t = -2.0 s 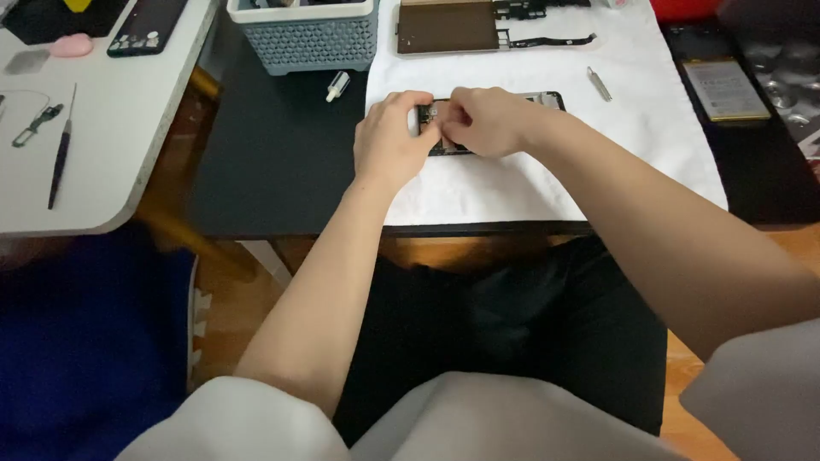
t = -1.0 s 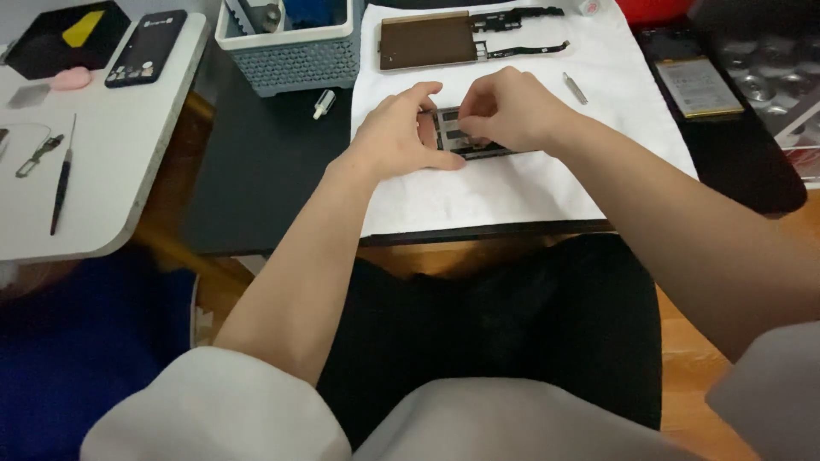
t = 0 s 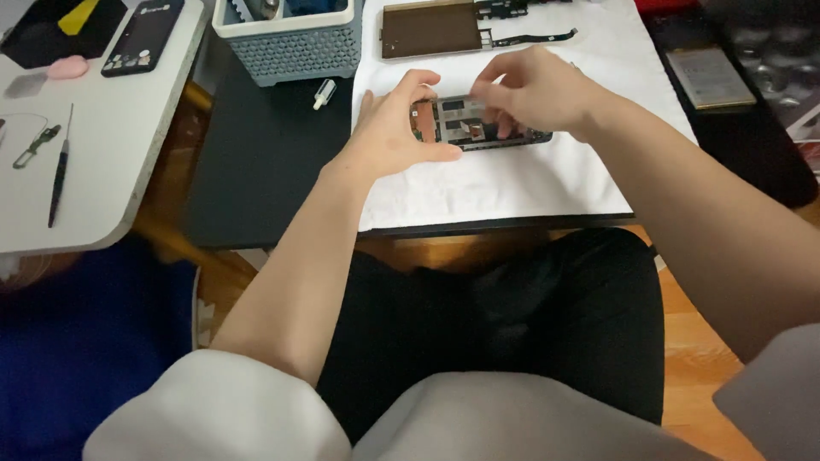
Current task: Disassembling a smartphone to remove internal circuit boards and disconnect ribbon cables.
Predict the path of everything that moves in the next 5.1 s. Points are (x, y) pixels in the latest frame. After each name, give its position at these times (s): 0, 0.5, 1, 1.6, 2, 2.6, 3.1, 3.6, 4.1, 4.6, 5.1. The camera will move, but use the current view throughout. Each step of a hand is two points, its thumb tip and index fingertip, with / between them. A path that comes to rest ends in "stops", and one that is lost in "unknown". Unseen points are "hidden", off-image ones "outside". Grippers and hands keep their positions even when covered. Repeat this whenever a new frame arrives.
small blue-green circuit board: hidden (541, 117) (541, 117) (541, 117) (541, 117) (541, 117) (540, 120) (547, 120) (550, 92) (537, 83) (531, 80)
left hand: (458, 154)/(439, 88) (493, 141)/(480, 80) (461, 123)/(444, 70) (406, 120)/(404, 96) (417, 119)/(408, 104) (436, 122)/(408, 93) (442, 153)/(416, 102) (442, 155)/(418, 101) (427, 60)/(429, 43) (521, 71)/(525, 74) (517, 61)/(527, 71)
right hand: (472, 88)/(477, 105) (548, 111)/(540, 109) (553, 117)/(543, 110) (543, 130)/(549, 129) (542, 129)/(543, 115) (540, 146)/(536, 112) (543, 148)/(542, 117) (543, 146)/(559, 121) (561, 88)/(560, 93) (546, 95)/(549, 69) (553, 77)/(548, 83)

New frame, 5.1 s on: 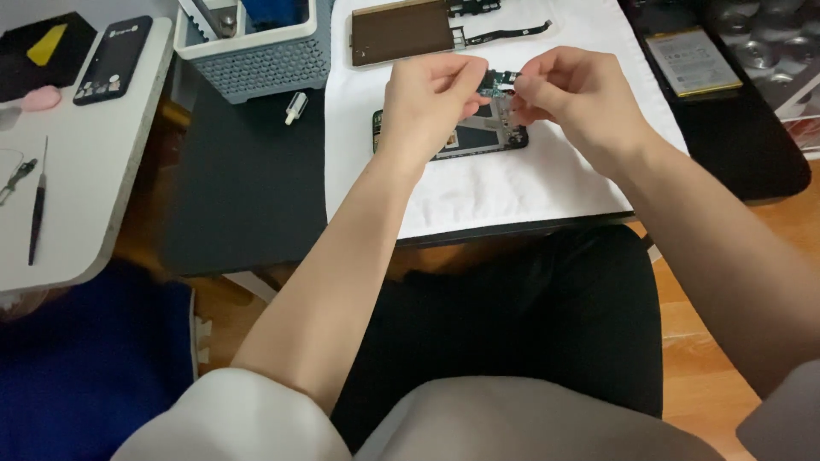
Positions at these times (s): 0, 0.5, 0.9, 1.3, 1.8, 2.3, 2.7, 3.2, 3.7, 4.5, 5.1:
green motherboard with copper shield: (387, 135) (387, 135) (387, 135) (387, 135) (387, 135) (387, 135) (387, 135) (390, 124) (377, 125) (353, 126) (364, 68)
small blue-green circuit board: (498, 83) (504, 71) outside (533, 7) (525, 5) stops
left hand: (479, 67)/(493, 75) (497, 75)/(504, 56) (392, 88)/(388, 72) (394, 114)/(394, 116) (381, 125)/(385, 120) (359, 117)/(377, 118) (375, 121)/(393, 110) (420, 151)/(388, 112) (422, 141)/(383, 101) (352, 138)/(351, 85) (356, 84)/(365, 70)
right hand: (521, 79)/(517, 85) (523, 62)/(524, 71) (581, 2)/(591, 2) (542, 11)/(559, 1) (508, 42)/(514, 32) (438, 110)/(426, 114) (434, 113)/(422, 112) (428, 149)/(424, 135) (442, 145)/(439, 136) (440, 146)/(440, 135) (437, 107)/(436, 102)

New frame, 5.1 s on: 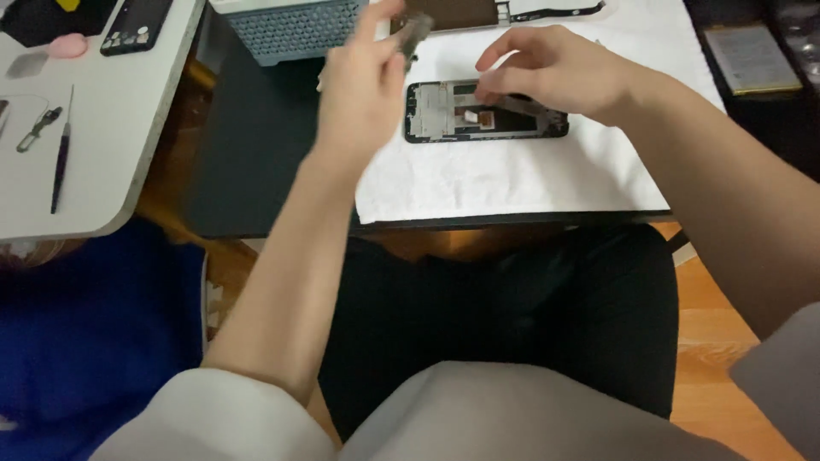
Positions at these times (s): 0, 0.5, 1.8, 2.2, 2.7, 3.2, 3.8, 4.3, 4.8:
green motherboard with copper shield: (413, 35) (497, 54) (507, 7) (501, 4) (476, 14) (436, 26) (445, 25) (447, 26) (454, 10)
tiny black camera module: hidden hidden hidden (503, 0) (501, 21) hidden hidden hidden hidden
left hand: (398, 53)/(409, 39) (484, 74)/(451, 13) (491, 29)/(496, 45) (489, 20)/(480, 30) (475, 27)/(473, 38) (443, 32)/(452, 36) (451, 26)/(459, 19) (456, 29)/(452, 52) (452, 30)/(470, 41)
right hand: (483, 84)/(480, 80) (526, 52)/(526, 42) (526, 22)/(525, 48) (516, 25)/(512, 36) (511, 29)/(513, 34) outside (461, 12)/(459, 15) (464, 18)/(464, 24) (477, 11)/(474, 22)

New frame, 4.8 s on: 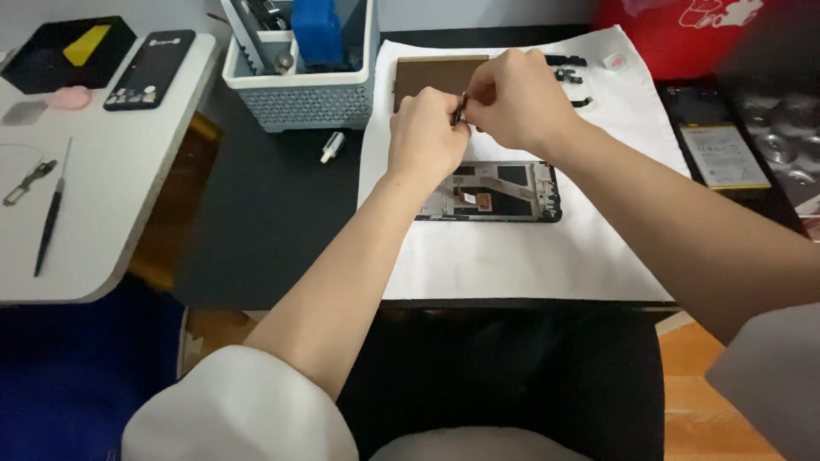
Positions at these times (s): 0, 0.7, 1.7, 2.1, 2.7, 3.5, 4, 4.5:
green motherboard with copper shield: (460, 113) (478, 130) (472, 102) (473, 100) (473, 97) (465, 118) (452, 117) (451, 115)
small square camera module: hidden hidden hidden hidden (485, 90) (515, 83) (537, 85) (534, 89)
left hand: (455, 121)/(470, 130) (472, 124)/(462, 136) (463, 113)/(477, 80) (466, 110)/(476, 75) (468, 106)/(481, 74) (461, 112)/(460, 83) (441, 109)/(438, 91) (438, 108)/(437, 96)
right hand: (479, 105)/(475, 114) (500, 110)/(505, 117) (480, 93)/(489, 101) (490, 98)/(491, 103) (493, 91)/(495, 97) (529, 88)/(527, 91) (545, 77)/(556, 82) (541, 86)/(558, 97)

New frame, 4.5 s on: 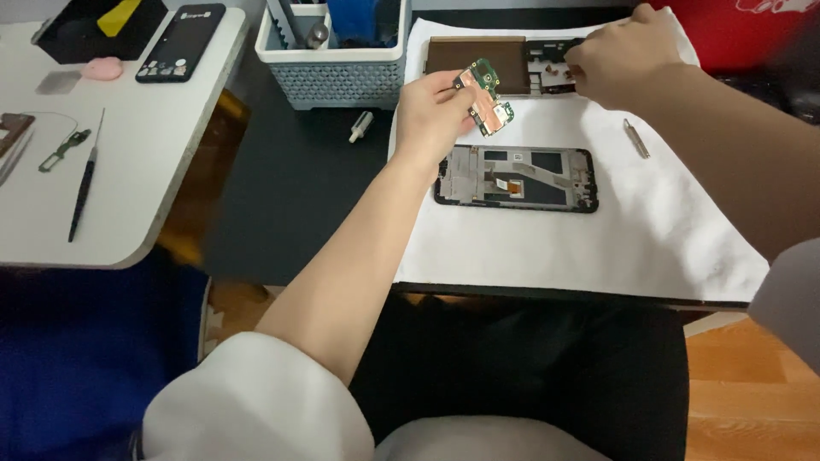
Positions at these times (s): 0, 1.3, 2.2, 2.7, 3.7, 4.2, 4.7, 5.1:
green motherboard with copper shield: (484, 97) (500, 113) (508, 122) (511, 118) (512, 127) (504, 132) stops
left hand: (472, 89)/(471, 77) (501, 94)/(494, 93) (506, 116)/(463, 139) (508, 125)/(498, 136) (509, 129)/(504, 129) (476, 131)/(479, 133) (494, 136)/(487, 125) (491, 130)/(491, 132)
right hand: (579, 71)/(595, 83) (529, 93)/(537, 112) (526, 110)/(514, 131) (517, 111)/(532, 138) (549, 93)/(510, 139) (536, 106)/(491, 144) (536, 109)/(517, 144) (527, 119)/(511, 133)

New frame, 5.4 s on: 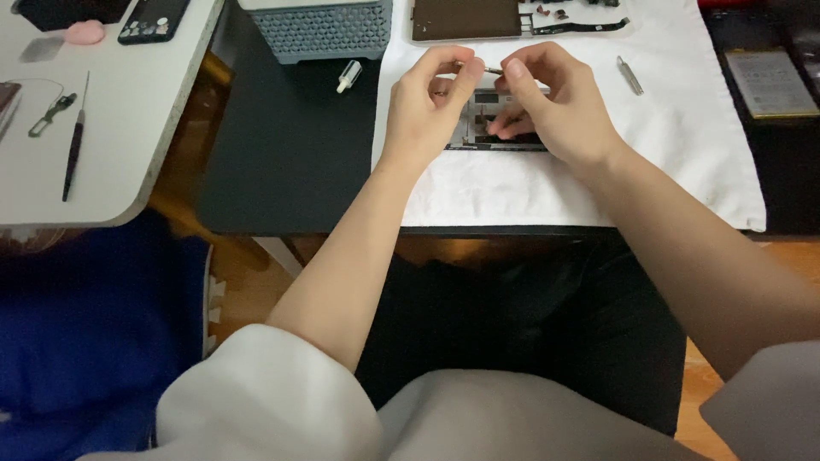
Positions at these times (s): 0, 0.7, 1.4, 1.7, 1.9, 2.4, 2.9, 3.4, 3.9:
left hand: (477, 64)/(476, 63) (480, 65)/(478, 61) (490, 83)/(479, 61) (490, 81)/(479, 61) (490, 80)/(481, 62) (493, 90)/(481, 59) (484, 81)/(477, 77) (512, 73)/(500, 71) (511, 61)/(494, 70)
right hand: (509, 62)/(508, 74) (506, 66)/(509, 74) (495, 85)/(507, 64) (496, 82)/(506, 67) (498, 82)/(506, 67) (500, 78)/(508, 62) (511, 84)/(514, 62) (506, 80)/(511, 79) (508, 71)/(512, 76)

